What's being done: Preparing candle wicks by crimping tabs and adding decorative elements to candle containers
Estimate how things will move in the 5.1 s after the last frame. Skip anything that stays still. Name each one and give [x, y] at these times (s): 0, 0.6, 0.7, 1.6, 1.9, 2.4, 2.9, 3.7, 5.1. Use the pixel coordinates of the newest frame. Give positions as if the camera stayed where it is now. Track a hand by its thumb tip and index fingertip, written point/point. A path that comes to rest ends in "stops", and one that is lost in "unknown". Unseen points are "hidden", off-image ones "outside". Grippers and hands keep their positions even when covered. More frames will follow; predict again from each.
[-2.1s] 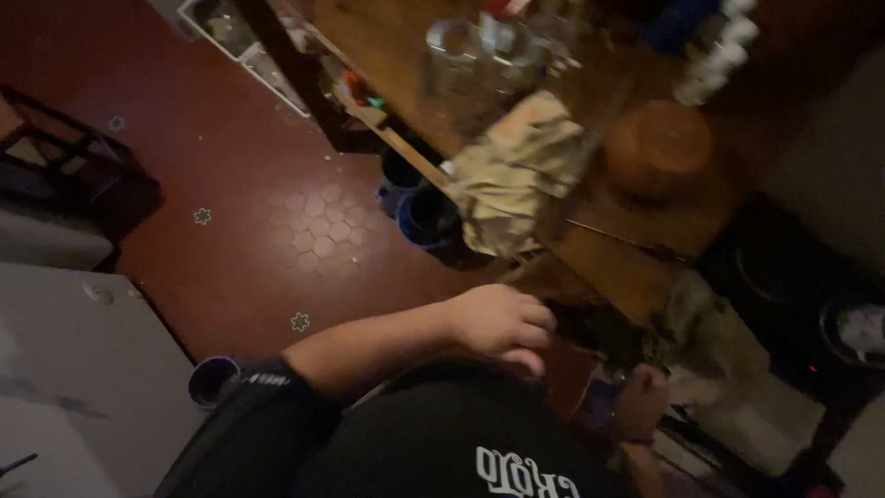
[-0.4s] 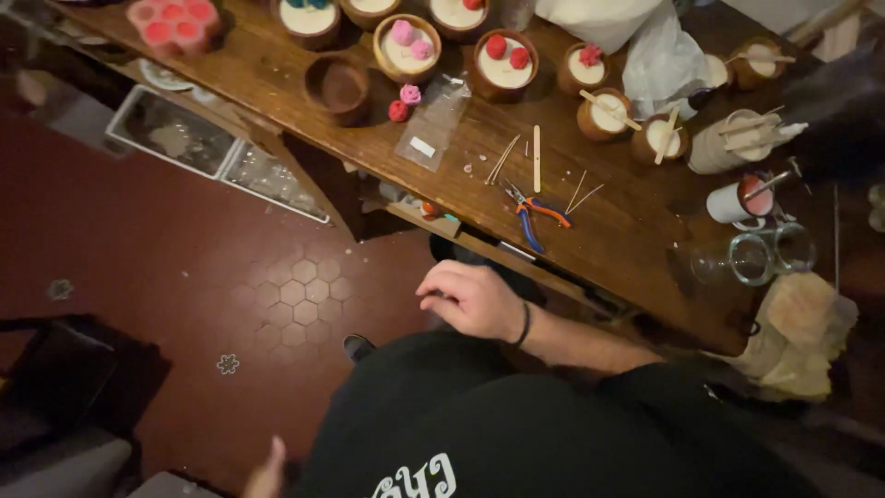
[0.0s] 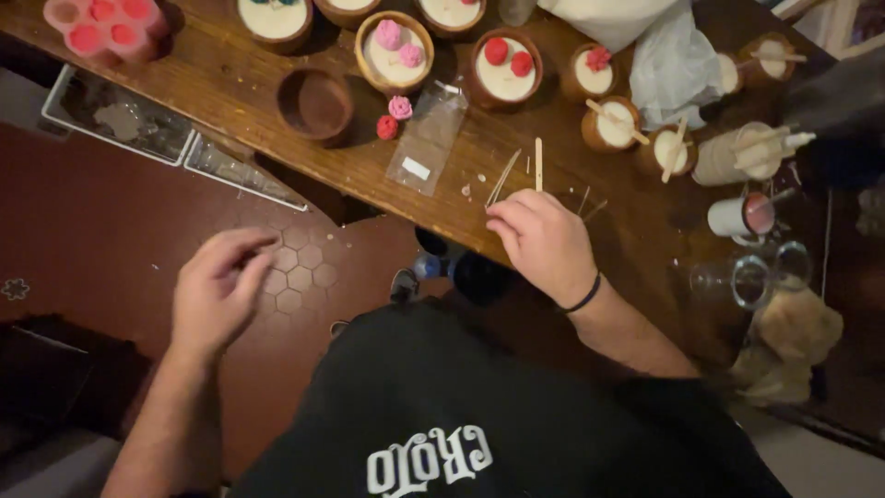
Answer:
small metal wick tab: [466, 191] [466, 191] [466, 191] [462, 189] [459, 184] hidden hidden [476, 165] [406, 139]
crumpled beige rag: [788, 343] [788, 343] [788, 343] [788, 343] [788, 343] [788, 343] [788, 343] [788, 343] [821, 335]
left hand: [274, 253]/[274, 235] [444, 196]/[446, 187] [442, 188]/[445, 181] [426, 170]/[431, 165] [431, 163]/[439, 160] [450, 185]/[450, 187] [437, 219]/[436, 216] [468, 157]/[477, 158] [406, 143]/[419, 131]
right hand: [488, 220]/[491, 215] [477, 173]/[475, 170] [485, 170]/[485, 161] [461, 189]/[469, 182] [468, 168]/[470, 167] [529, 203]/[535, 196] [528, 252]/[531, 246] [478, 171]/[494, 149] [808, 352]/[844, 355]

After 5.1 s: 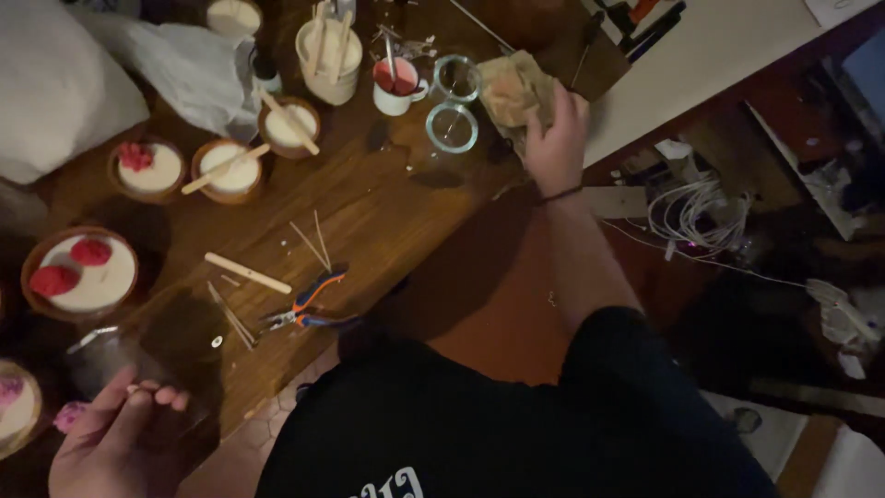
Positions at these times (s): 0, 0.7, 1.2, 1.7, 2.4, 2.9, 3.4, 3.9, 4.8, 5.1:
small metal wick tab: [134, 390] hidden hidden hidden hidden hidden [167, 328] stops
crumpled beige rag: [523, 94] [522, 90] [512, 127] stops
left hand: [134, 401]/[130, 374] [164, 370]/[156, 344] [106, 372]/[111, 343] [119, 449]/[131, 408] [36, 483]/[53, 432] [110, 335]/[110, 300] [163, 337]/[165, 304] stops
right hand: [532, 113]/[548, 86] [540, 116]/[545, 114] [441, 465]/[459, 446] unknown

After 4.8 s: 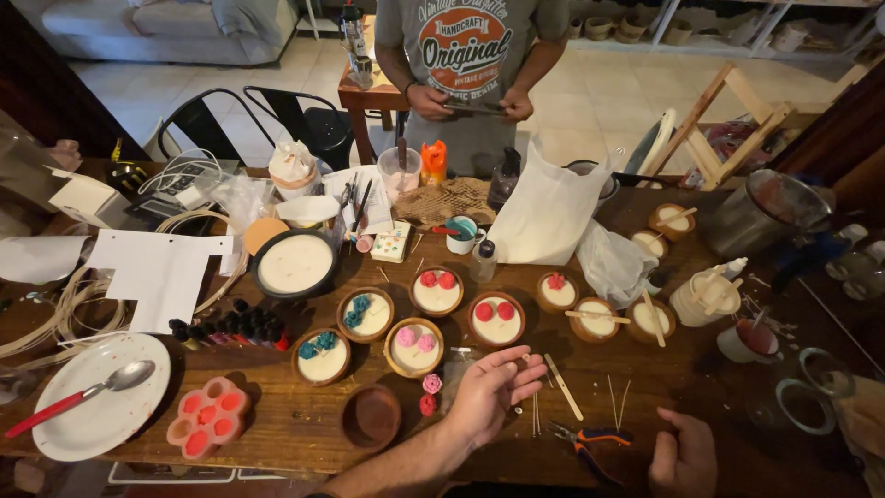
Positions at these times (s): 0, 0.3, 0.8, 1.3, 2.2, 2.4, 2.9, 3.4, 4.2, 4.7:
blue and orange pliers: [582, 440] [582, 440] [582, 440] [582, 440] [573, 403] [563, 388] [541, 367] [543, 370] [546, 410] [552, 424]
small metal wick tab: [523, 364] [522, 363] [522, 362] [521, 358] [519, 351] [520, 352] [527, 353] [534, 356] [542, 388] [546, 394]
left hand: [517, 369]/[527, 352] [517, 369]/[529, 352] [517, 368]/[527, 350] [480, 339]/[504, 335] [482, 342]/[520, 343] [484, 344]/[522, 344] [488, 346]/[522, 344] [510, 363]/[531, 350] [537, 385]/[541, 377] [541, 394]/[546, 386]
right hand: [668, 435]/[663, 412] [667, 437]/[663, 413] [672, 435]/[665, 410] [627, 423]/[630, 413] [574, 405]/[573, 396] [562, 378]/[564, 378] [547, 369]/[550, 376] [548, 377]/[555, 384] [544, 400]/[545, 393] [553, 408]/[552, 404]

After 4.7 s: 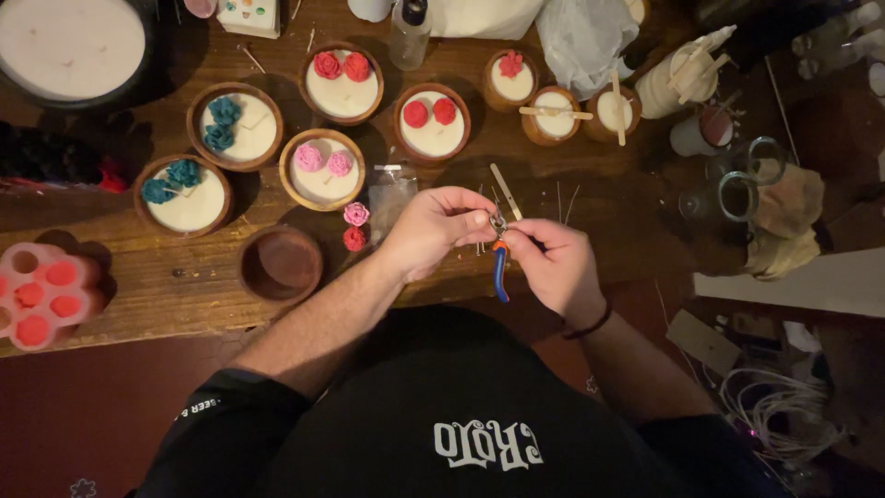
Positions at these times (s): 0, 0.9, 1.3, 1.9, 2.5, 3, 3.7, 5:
blue and orange pliers: [501, 248] [518, 255] [533, 250] [524, 249] [501, 253] [492, 248] [484, 300] [608, 227]
left hand: [488, 218]/[493, 207] [500, 240]/[493, 238] [472, 220]/[480, 223] [447, 204]/[464, 189] [458, 224]/[476, 205] [458, 250]/[483, 215] [469, 295]/[465, 279] [436, 244]/[429, 230]
right hand: [505, 235]/[504, 230] [518, 251]/[518, 241] [531, 251]/[531, 242] [536, 242]/[526, 232] [506, 238]/[501, 233] [503, 240]/[504, 231] [489, 301]/[487, 293] [614, 214]/[618, 209]

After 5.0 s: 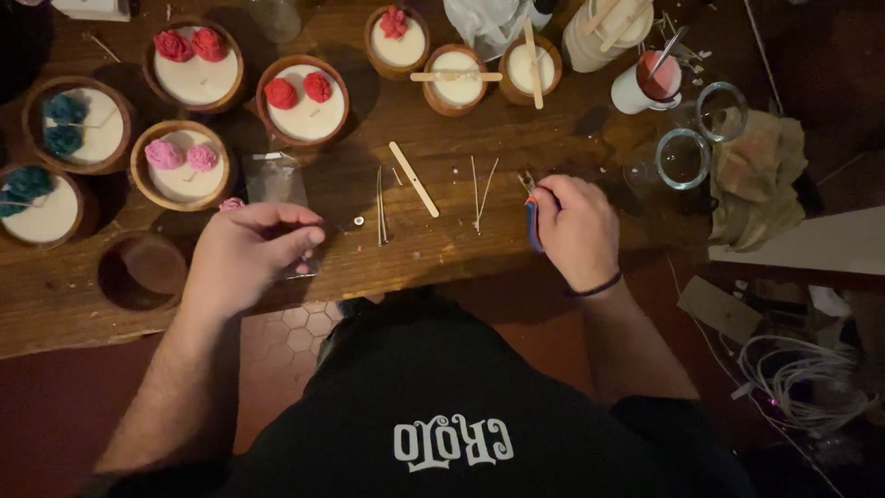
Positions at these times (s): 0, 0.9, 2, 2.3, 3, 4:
blue and orange pliers: [532, 206] hidden [507, 218] stops
thin white candle wick: [487, 188] [490, 211] [319, 264] [353, 275] [351, 244] [358, 233]
small metal wick tab: hidden hidden [349, 246] [354, 243] [359, 236] [334, 274]
left hand: [321, 240]/[317, 225] [331, 257]/[331, 235] [352, 260]/[356, 234] [345, 245]/[355, 229] [343, 243]/[355, 227] [337, 287]/[350, 256]
right hand: [536, 191]/[542, 185] [502, 207]/[517, 209] [347, 267]/[339, 262] [344, 253]/[346, 238] [361, 203]/[362, 203] [378, 180]/[380, 193]

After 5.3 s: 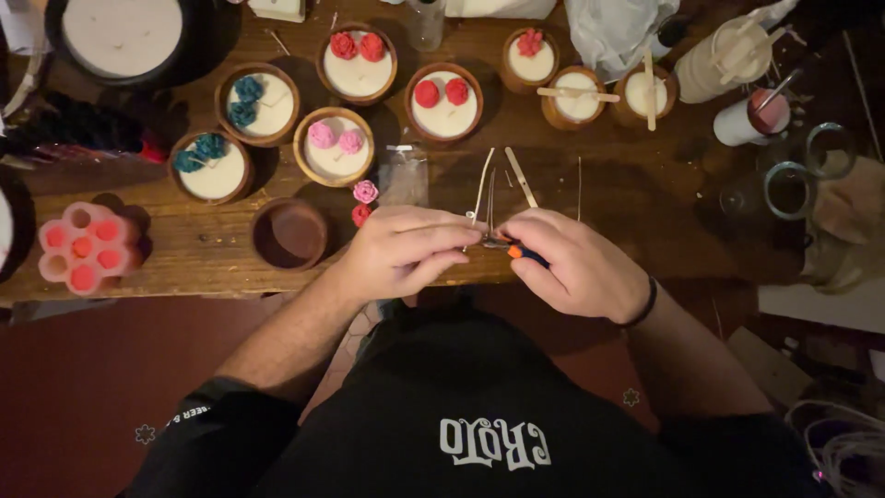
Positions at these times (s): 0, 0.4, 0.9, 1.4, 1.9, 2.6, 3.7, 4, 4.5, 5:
blue and orange pliers: [514, 250] [501, 257] [487, 261] [499, 259] [517, 257] [677, 210] [668, 170] [594, 231] [487, 282] [461, 301]
thin white candle wick: [483, 184] [482, 187] [487, 196] [464, 192] [454, 295] [582, 241] [594, 185] [589, 192] stops
small metal wick tab: hidden hidden hidden [436, 244] hidden hidden [532, 237] [496, 226] [473, 241] hidden
left hand: [469, 255]/[480, 241] [469, 258]/[480, 244] [462, 253]/[477, 243] [450, 254]/[456, 236] [434, 331]/[439, 324] [537, 287]/[545, 281] [524, 259]/[536, 226] [485, 251]/[500, 212] [454, 266]/[480, 225] [421, 293]/[464, 266]
right hand: [513, 259]/[498, 233] [500, 264]/[482, 241] [476, 268]/[484, 251] [484, 266]/[481, 244] [476, 268]/[488, 253] [623, 212]/[637, 207] [636, 175]/[640, 166] [587, 230]/[571, 234] [488, 283]/[469, 292] [462, 302]/[446, 293]

